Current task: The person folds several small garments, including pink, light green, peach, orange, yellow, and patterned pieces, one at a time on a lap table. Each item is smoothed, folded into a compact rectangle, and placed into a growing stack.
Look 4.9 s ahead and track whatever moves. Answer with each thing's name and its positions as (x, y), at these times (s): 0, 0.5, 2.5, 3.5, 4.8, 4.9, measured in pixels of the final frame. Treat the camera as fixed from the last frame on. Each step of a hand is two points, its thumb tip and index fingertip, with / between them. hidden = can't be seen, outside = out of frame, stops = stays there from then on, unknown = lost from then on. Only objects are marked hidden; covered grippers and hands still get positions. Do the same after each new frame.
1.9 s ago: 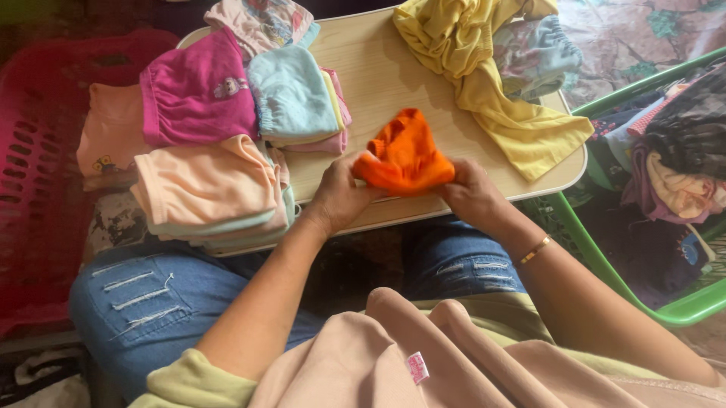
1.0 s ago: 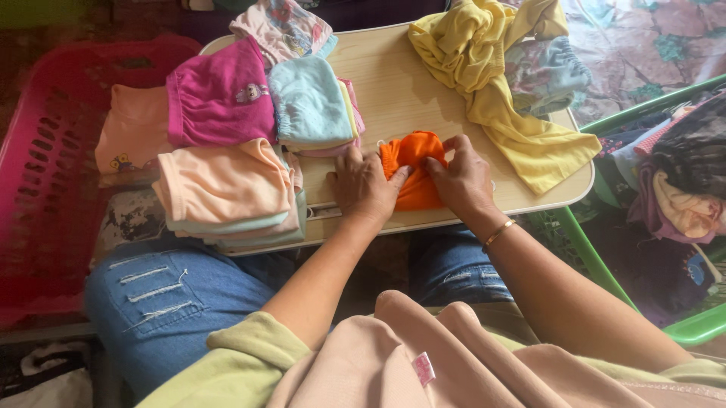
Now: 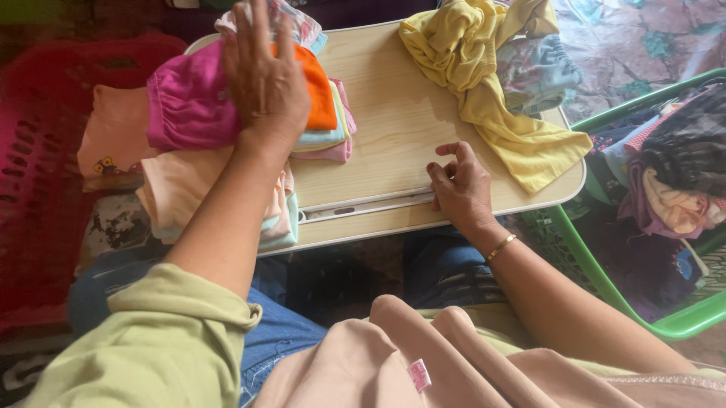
orange underwear: (314, 91) (302, 91) (278, 96) stops
pale yellow long pants: (485, 82) (485, 82) (716, 219) (648, 211) stops
left hand: (289, 66)/(280, 6) (340, 110)/(324, 77) (436, 189)/(423, 163) (421, 199)/(412, 162) (343, 209)/(354, 195) (342, 208)/(349, 195)
right hand: (430, 167)/(438, 154) (515, 108)/(522, 100) (724, 190)/outside (526, 123)/(527, 103) (555, 119)/(558, 142) (555, 116)/(555, 140)

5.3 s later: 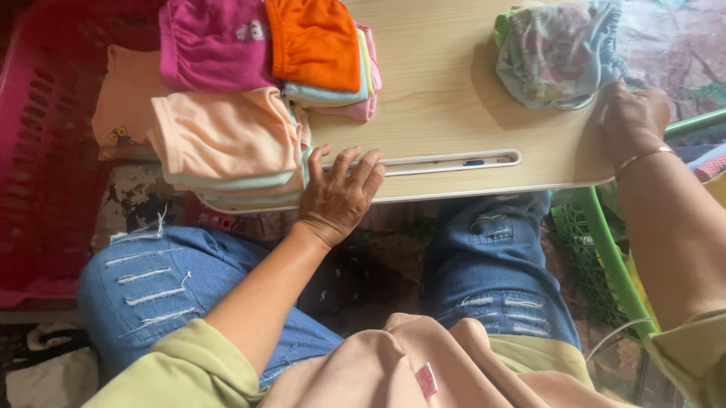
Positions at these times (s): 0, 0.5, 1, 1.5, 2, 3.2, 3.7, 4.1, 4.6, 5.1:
wooden lap table: (397, 82) (384, 78) (376, 65) (373, 62) (376, 66) (379, 65) (377, 68) (373, 65) (375, 111) (375, 111)
golden yellow underwear: hidden hidden hidden hidden hidden hidden hidden (438, 300) (438, 300) (425, 245)
left hand: (373, 179)/(377, 167) (356, 172)/(370, 158) (337, 166)/(362, 131) (329, 159)/(358, 131) (328, 161)/(359, 133) (325, 162)/(357, 134) (325, 162)/(357, 136) (323, 159)/(353, 133) (322, 172)/(351, 147) (355, 191)/(380, 171)
right hand: (614, 79)/(613, 108) (574, 109)/(598, 88) (496, 163)/(489, 152) (499, 152)/(493, 143) (498, 155)/(492, 146) (506, 135)/(507, 122) (505, 129)/(505, 122) (531, 147)/(524, 132) (440, 222)/(432, 223) (434, 258)/(429, 247)

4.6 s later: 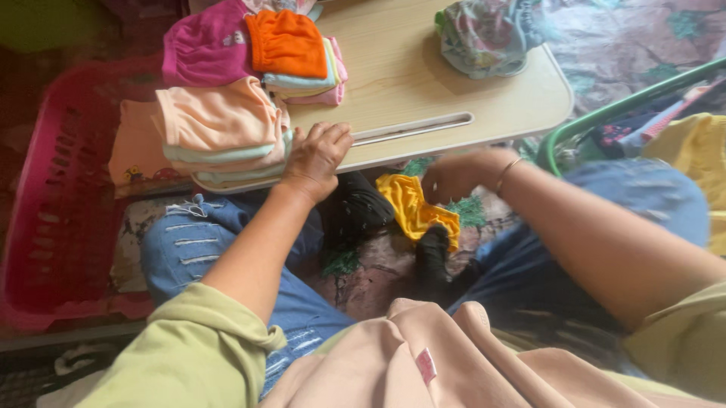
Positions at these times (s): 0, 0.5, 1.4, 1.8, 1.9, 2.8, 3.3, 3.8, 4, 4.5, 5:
golden yellow underwear: (417, 211) (424, 215) (399, 198) (410, 208) (413, 213) (433, 32) (480, 7) (462, 58) (407, 87) (373, 100) (385, 81)
light pink underwear: hidden hidden hidden hidden (407, 211) outside outside (467, 26) (482, 3) stops
left hand: (328, 166)/(351, 141) (357, 178)/(377, 158) (352, 185)/(368, 167) (355, 188)/(372, 169) (356, 188)/(373, 168) (357, 177)/(357, 167) (357, 180)/(360, 167) (369, 190)/(361, 163) (384, 104)/(365, 89) (412, 138)/(402, 113) (390, 131)/(389, 121)
right hand: (436, 201)/(430, 205) (440, 249)/(435, 241) (408, 212)/(408, 194) (427, 236)/(422, 208) (427, 236)/(416, 213) (459, 69)/(449, 43) (495, 32)/outside (491, 68)/(484, 55) (446, 79)/(438, 70) (438, 118)/(426, 103) (458, 126)/(450, 116)

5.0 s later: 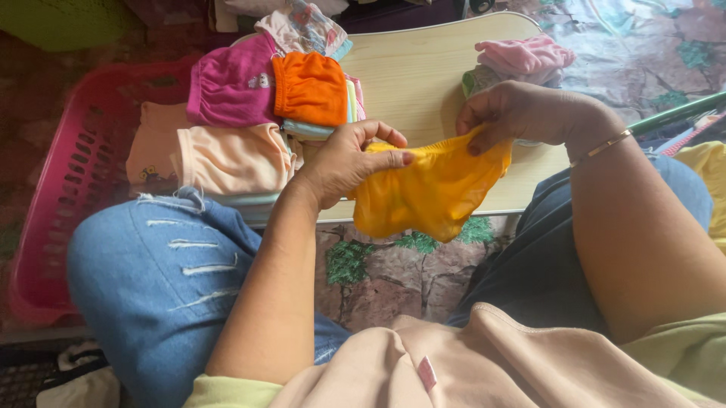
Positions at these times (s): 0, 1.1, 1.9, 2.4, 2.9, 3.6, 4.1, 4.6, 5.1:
golden yellow underwear: (431, 185) (408, 163) (406, 166) (420, 145) (412, 163) (409, 181) (400, 185) (424, 136) (409, 161)
left hand: (404, 159)/(403, 148) (351, 150)/(354, 141) (396, 153)/(379, 145) (401, 121)/(416, 119) (389, 122)/(403, 120) (389, 119)/(403, 134) (379, 127)/(383, 132) (383, 110)/(402, 113) (401, 172)/(396, 168)
right hand: (473, 154)/(465, 142) (461, 121)/(466, 103) (448, 129)/(463, 139) (444, 102)/(430, 102) (420, 142)/(404, 134) (419, 174)/(391, 159) (414, 175)/(393, 172) (441, 113)/(421, 98) (449, 167)/(434, 172)

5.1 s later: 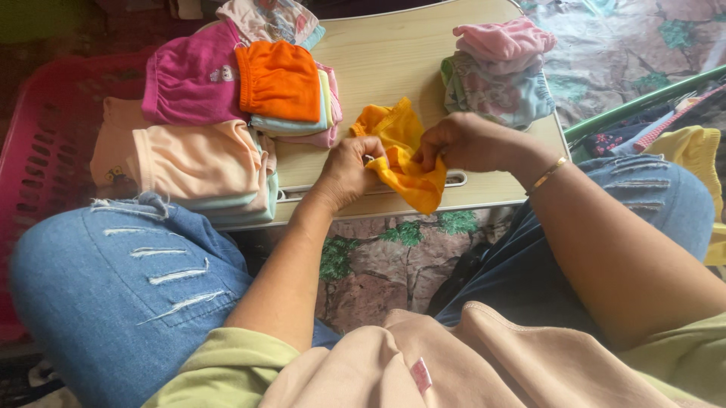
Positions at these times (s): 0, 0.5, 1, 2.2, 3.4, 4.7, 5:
golden yellow underwear: (399, 153) (401, 150) (403, 152) (290, 74) (297, 59) stops
light pink underwear: (504, 40) (504, 40) (504, 40) (504, 40) (509, 44) (400, 140) (386, 146)
left hand: (392, 164)/(387, 161) (376, 139)/(364, 151) (385, 158)/(357, 150) (265, 57)/(242, 28) (360, 78)/(359, 86) (358, 93)/(361, 72) (349, 116)/(345, 114)
right hand: (440, 159)/(424, 164) (422, 136)/(420, 150) (418, 148)/(425, 158) (390, 154)/(390, 155) (569, 1)/outside (438, 131)/(431, 135) (444, 136)/(445, 138)

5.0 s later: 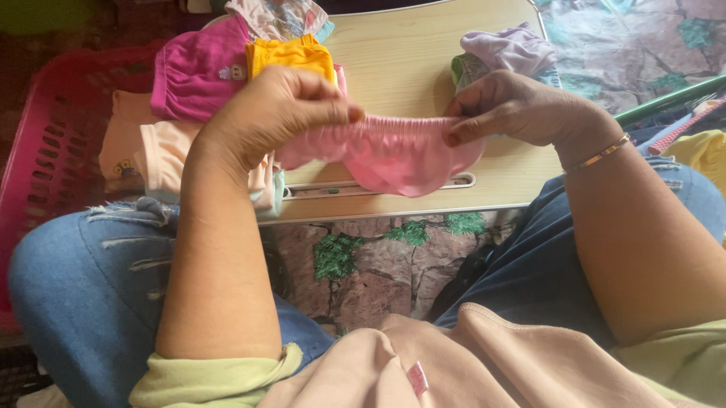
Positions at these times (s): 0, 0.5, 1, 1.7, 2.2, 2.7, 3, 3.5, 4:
light pink underwear: (391, 151) (387, 130) (401, 176) (393, 170) (401, 159) (394, 168) (399, 166) (416, 126) (412, 148)
left hand: (354, 119)/(349, 116) (345, 97)/(310, 109) (362, 103)/(329, 106) (350, 177)/(350, 166) (383, 143)/(384, 137) (395, 129)/(397, 132) (387, 106)/(396, 116) (399, 97)/(399, 90) (403, 168)/(407, 161)
right hand: (452, 139)/(453, 141) (465, 96)/(466, 93) (478, 86)/(471, 56) (469, 140)/(464, 132) (448, 124)/(455, 121) (414, 136)/(437, 183) (416, 117)/(415, 122) (441, 89)/(443, 54) (441, 163)/(434, 158)

